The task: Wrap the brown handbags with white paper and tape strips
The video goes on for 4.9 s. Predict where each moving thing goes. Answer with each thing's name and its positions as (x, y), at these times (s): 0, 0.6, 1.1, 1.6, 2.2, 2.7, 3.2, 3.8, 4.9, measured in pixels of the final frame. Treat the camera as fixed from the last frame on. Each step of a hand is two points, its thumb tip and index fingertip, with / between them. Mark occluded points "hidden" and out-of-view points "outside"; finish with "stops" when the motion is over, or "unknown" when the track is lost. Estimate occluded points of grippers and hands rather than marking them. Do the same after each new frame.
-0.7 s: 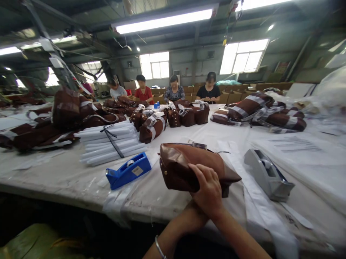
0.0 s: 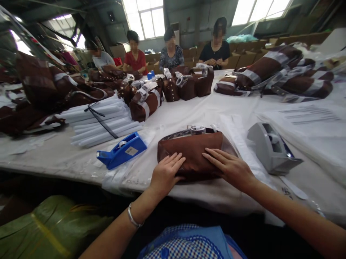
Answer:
left hand: (183, 176)/(185, 158) (176, 171)/(179, 169) (172, 173)/(176, 160) (166, 167)/(178, 163) (176, 169)/(188, 164) (176, 176)/(188, 171) (188, 160)/(186, 146) (190, 163)/(188, 148) unknown
right hand: (213, 166)/(204, 153) (219, 167)/(205, 164) (222, 160)/(216, 144) (224, 164)/(214, 160) (225, 165)/(213, 161) (192, 169)/(185, 151) (193, 170)/(187, 153) (197, 156)/(195, 141) (147, 124)/(145, 123)

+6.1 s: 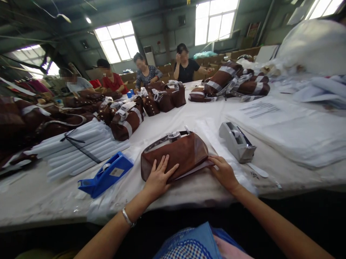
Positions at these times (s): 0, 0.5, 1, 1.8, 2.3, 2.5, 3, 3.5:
brown leather handbag: (174, 156) (174, 154) (174, 157) (170, 154) (168, 158) (168, 156) (164, 154) (161, 152)
white paper roll: (189, 170) hidden hidden (193, 163) (175, 174) (184, 165) (178, 160) (173, 157)
white paper strip: hidden hidden hidden hidden hidden hidden (227, 169) (206, 166)
left hand: (173, 181)/(179, 165) (171, 180)/(180, 167) (182, 173)/(190, 161) (176, 173)/(185, 160) (178, 172)/(185, 160) (172, 170)/(180, 158) (170, 165)/(175, 152) (166, 163)/(170, 149)
right hand: (209, 163)/(206, 157) (203, 169)/(191, 164) (202, 173)/(192, 171) (191, 168)/(191, 161) (191, 160)/(189, 160) (197, 164)/(193, 165) (230, 163)/(224, 162) (203, 163)/(201, 156)

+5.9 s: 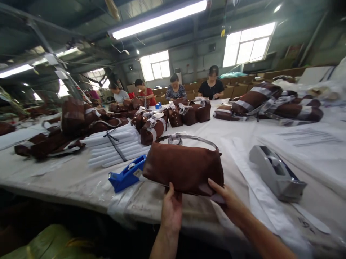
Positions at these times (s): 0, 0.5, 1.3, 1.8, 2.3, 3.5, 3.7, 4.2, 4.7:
brown leather handbag: (185, 168) (192, 176) (190, 176) (188, 178) (188, 178) (187, 173) stops
white paper roll: hidden (197, 198) (182, 201) (181, 202) (178, 201) (177, 196) (177, 196) (176, 196) (180, 195)
white paper strip: hidden (222, 217) (222, 217) (222, 217) (224, 216) (208, 168) (208, 167) (207, 170) (207, 171)
left hand: (173, 184)/(171, 177) (204, 208)/(209, 212) (207, 196)/(211, 184) (200, 201)/(214, 190) (205, 201)/(213, 188) (201, 194)/(210, 184) (202, 195)/(211, 185) (200, 192)/(207, 178) (201, 194)/(211, 181)
right hand: (208, 179)/(202, 177) (220, 179)/(217, 185) (225, 188)/(224, 171) (203, 160)/(200, 160) (191, 157)/(192, 155) (216, 172)/(205, 169) (215, 174)/(205, 171) (216, 193)/(208, 190) (223, 230)/(214, 208)

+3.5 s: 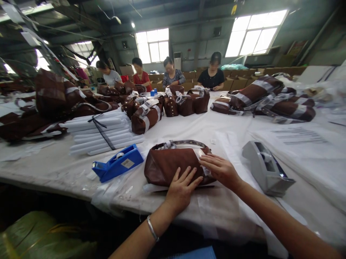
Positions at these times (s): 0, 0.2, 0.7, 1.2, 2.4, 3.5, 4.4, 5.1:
left hand: (192, 187)/(203, 177) (193, 188)/(203, 178) (191, 185)/(200, 171) (192, 187)/(204, 175) (192, 187)/(205, 177) (194, 188)/(202, 179) (191, 187)/(204, 172) (189, 186)/(205, 170)
right hand: (209, 166)/(199, 163) (209, 169)/(199, 165) (207, 187)/(200, 184) (210, 222)/(204, 200) (222, 224)/(206, 212) (203, 167)/(200, 167) (205, 158)/(211, 161) (274, 162)/(272, 166)

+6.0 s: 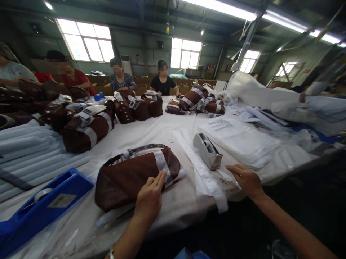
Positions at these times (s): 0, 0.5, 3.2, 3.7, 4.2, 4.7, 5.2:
brown leather handbag: (137, 177) (139, 176) hidden hidden (135, 170) stops
white paper roll: (130, 206) (130, 207) hidden hidden (173, 161) (149, 181) (149, 179)
white paper strip: (162, 166) (162, 165) hidden hidden (155, 157) stops
piece of clear tape: (226, 169) (179, 170) hidden hidden hidden hidden hidden
right hand: (229, 170)/(225, 167) (181, 171)/(179, 173) unknown

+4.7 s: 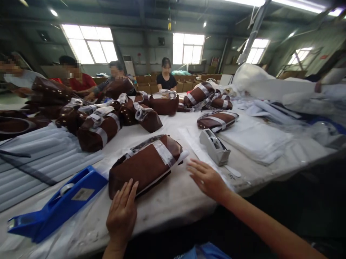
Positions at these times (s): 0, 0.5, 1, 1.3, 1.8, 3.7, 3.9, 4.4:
brown leather handbag: (146, 165) (145, 165) (134, 168) (130, 145) (152, 130) (167, 160) (174, 165) (176, 163)
white paper roll: (159, 177) (159, 175) (147, 174) (129, 149) (159, 132) hidden hidden hidden
white paper strip: (164, 153) (163, 152) (150, 147) (133, 132) (158, 116) hidden (193, 163) (192, 163)
white paper strip: hidden (209, 171) (184, 159) (169, 156) hidden hidden (147, 151) (151, 149)
left hand: (131, 197)/(135, 182) (131, 197)/(135, 182) (130, 193)/(123, 180) (117, 178)/(102, 169) (132, 162)/(127, 151) (165, 182)/(168, 177) (161, 184)/(166, 178) (157, 185)/(165, 177)
right hand: (192, 177)/(185, 170) (205, 166)/(201, 166) (179, 175)/(183, 159) (166, 182)/(167, 166) (148, 181)/(149, 166) (154, 151)/(151, 157) (154, 151)/(154, 156) (158, 146)/(153, 146)

